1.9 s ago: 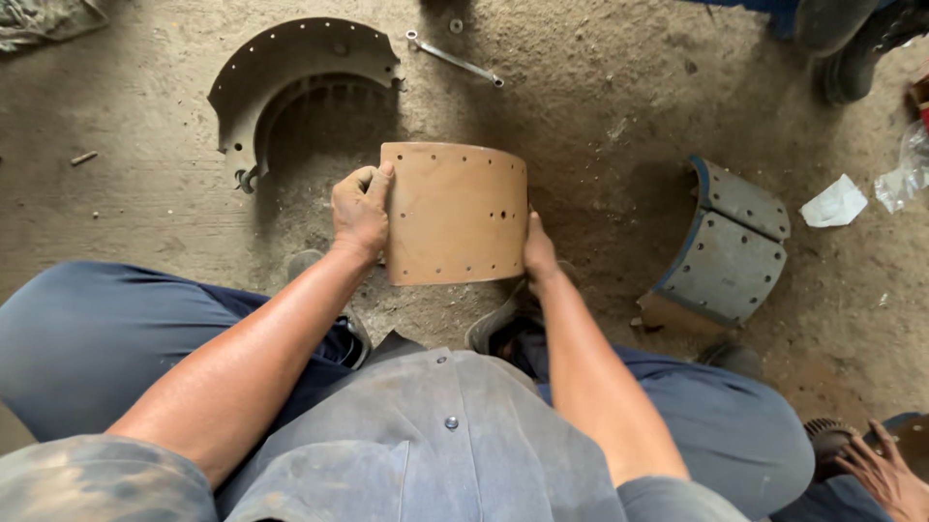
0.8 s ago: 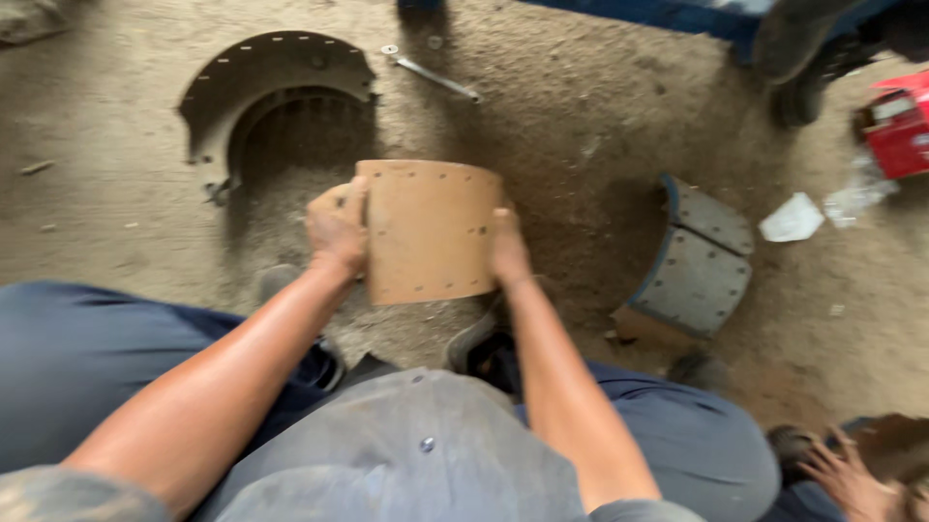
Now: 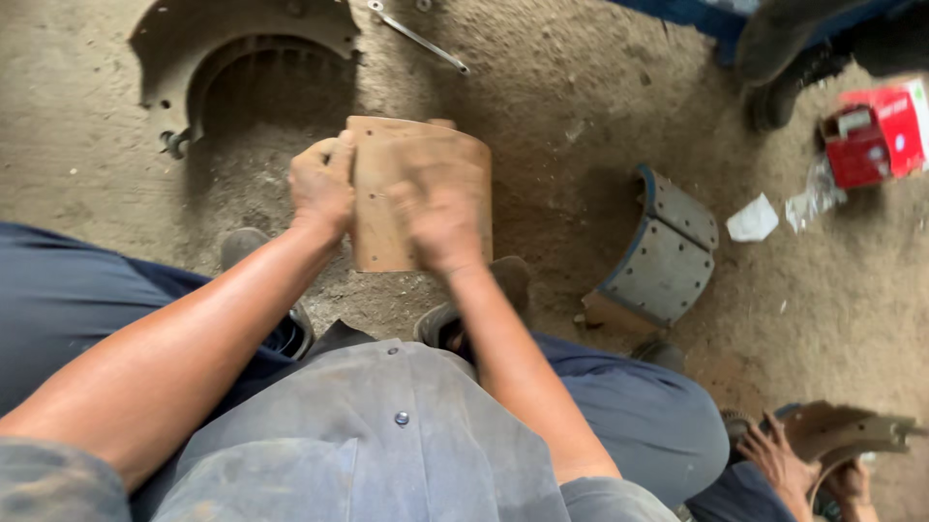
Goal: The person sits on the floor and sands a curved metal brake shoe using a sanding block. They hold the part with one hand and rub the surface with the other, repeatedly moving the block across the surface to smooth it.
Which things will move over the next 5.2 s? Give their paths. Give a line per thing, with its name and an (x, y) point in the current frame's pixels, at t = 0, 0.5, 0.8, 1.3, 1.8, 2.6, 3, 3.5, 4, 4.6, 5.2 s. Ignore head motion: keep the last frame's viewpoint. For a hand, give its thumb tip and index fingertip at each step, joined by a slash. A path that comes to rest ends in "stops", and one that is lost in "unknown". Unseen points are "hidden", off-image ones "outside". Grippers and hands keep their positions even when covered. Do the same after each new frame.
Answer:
rusty brown curved brake shoe: (420, 196) (419, 191) (421, 196) (419, 199) (415, 203) (424, 202) (432, 204) (427, 208) (427, 204) (432, 207) (430, 211)
flat brown sanding block: (433, 177) (405, 188) hidden hidden hidden (458, 198) (397, 190) (412, 193) (391, 198) (420, 173) (460, 167)
left hand: (348, 133)/(357, 154) (342, 134)/(355, 157) (347, 133)/(353, 156) (352, 132)/(352, 169) (360, 147)/(354, 181) (358, 157)/(369, 174) (363, 162)/(385, 163) (367, 175)/(389, 177) (360, 169)/(383, 167) (368, 164)/(391, 171) (372, 172)/(392, 180)
right hand: (403, 198)/(414, 159) (386, 204)/(396, 162) (468, 177)/(466, 165) (469, 178)/(464, 177) (472, 169)/(468, 159) (434, 209)/(453, 165) (366, 227)/(374, 171) (384, 214)/(390, 167) (363, 222)/(373, 165) (385, 199)/(394, 144) (440, 172)/(454, 127)

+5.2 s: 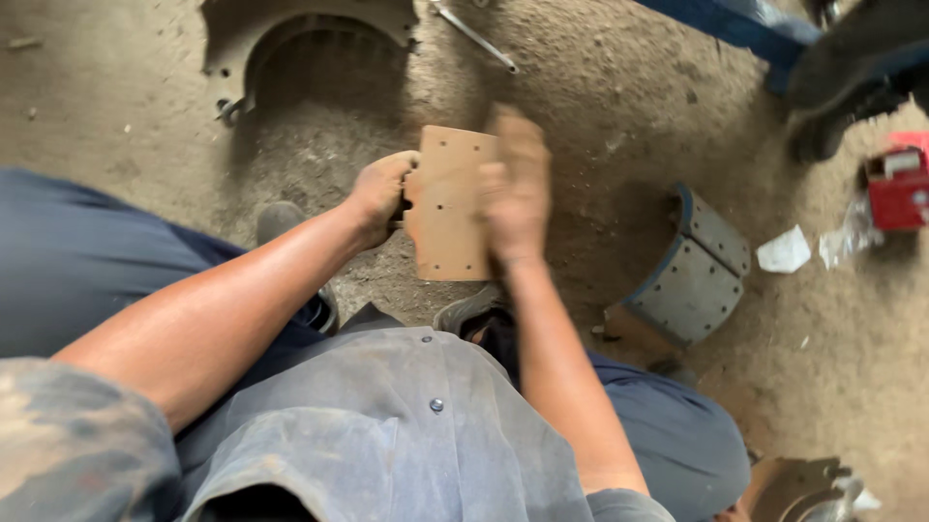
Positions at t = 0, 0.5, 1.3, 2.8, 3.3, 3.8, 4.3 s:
rusty brown curved brake shoe: (470, 204) (462, 202) (462, 191) (460, 188) (468, 196) stops
flat brown sanding block: (508, 162) (498, 161) (471, 183) (505, 162) hidden hidden hidden
left hand: (418, 161)/(437, 170) (410, 162)/(429, 170) (412, 158)/(427, 162) (409, 154)/(426, 155) (412, 160)/(430, 161) (406, 159)/(419, 163) (409, 166)/(424, 171)
right hand: (489, 165)/(505, 123) (460, 172)/(479, 126) (443, 207)/(466, 160) (481, 167)/(495, 127) (525, 177)/(533, 152) (534, 183)/(514, 173) (535, 172)/(512, 163)

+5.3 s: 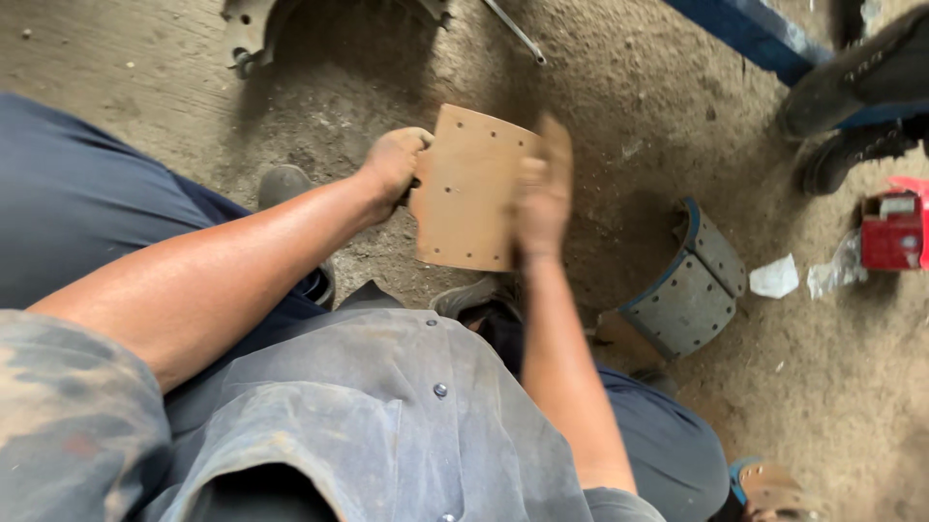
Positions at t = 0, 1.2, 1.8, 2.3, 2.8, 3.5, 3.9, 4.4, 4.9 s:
flat brown sanding block: (546, 164) (548, 162) (544, 162) (543, 165) (552, 196) (459, 164) (543, 172) hidden hidden
right hand: (527, 156)/(547, 119) (539, 142)/(562, 103) (520, 161)/(547, 121) (522, 160)/(547, 125) (553, 167)/(564, 147) (437, 195)/(466, 146) (532, 160)/(550, 130) (539, 158)/(536, 145) (556, 172)/(532, 165)

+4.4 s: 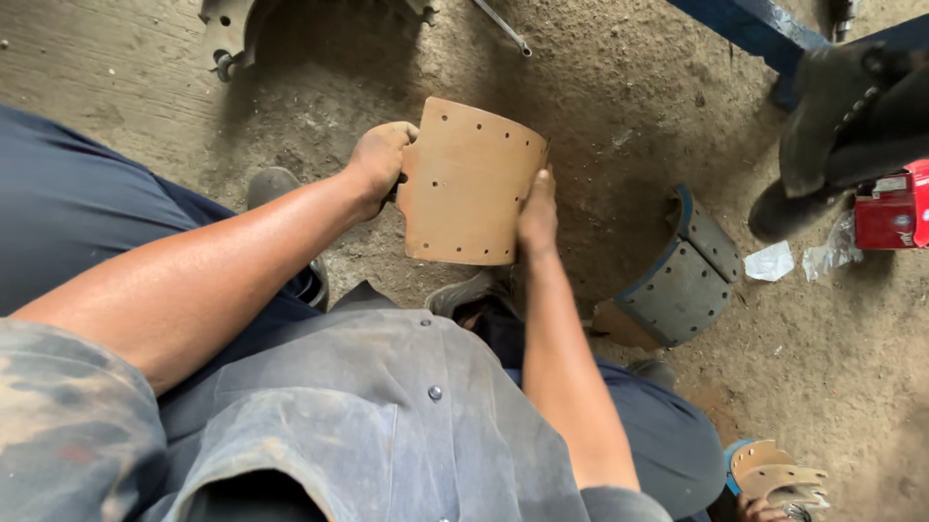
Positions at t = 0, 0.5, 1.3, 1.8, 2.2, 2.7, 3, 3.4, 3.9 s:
flat brown sanding block: hidden hidden (450, 163) (435, 165) (529, 171) (522, 162) (502, 155) (444, 161) (439, 157)
right hand: (530, 153)/(527, 140) (548, 167)/(524, 161) (424, 194)/(444, 139) (412, 201)/(429, 149) (503, 183)/(531, 141) (491, 166)/(525, 123) (486, 165)/(505, 121) (435, 193)/(443, 144) (429, 195)/(433, 148)

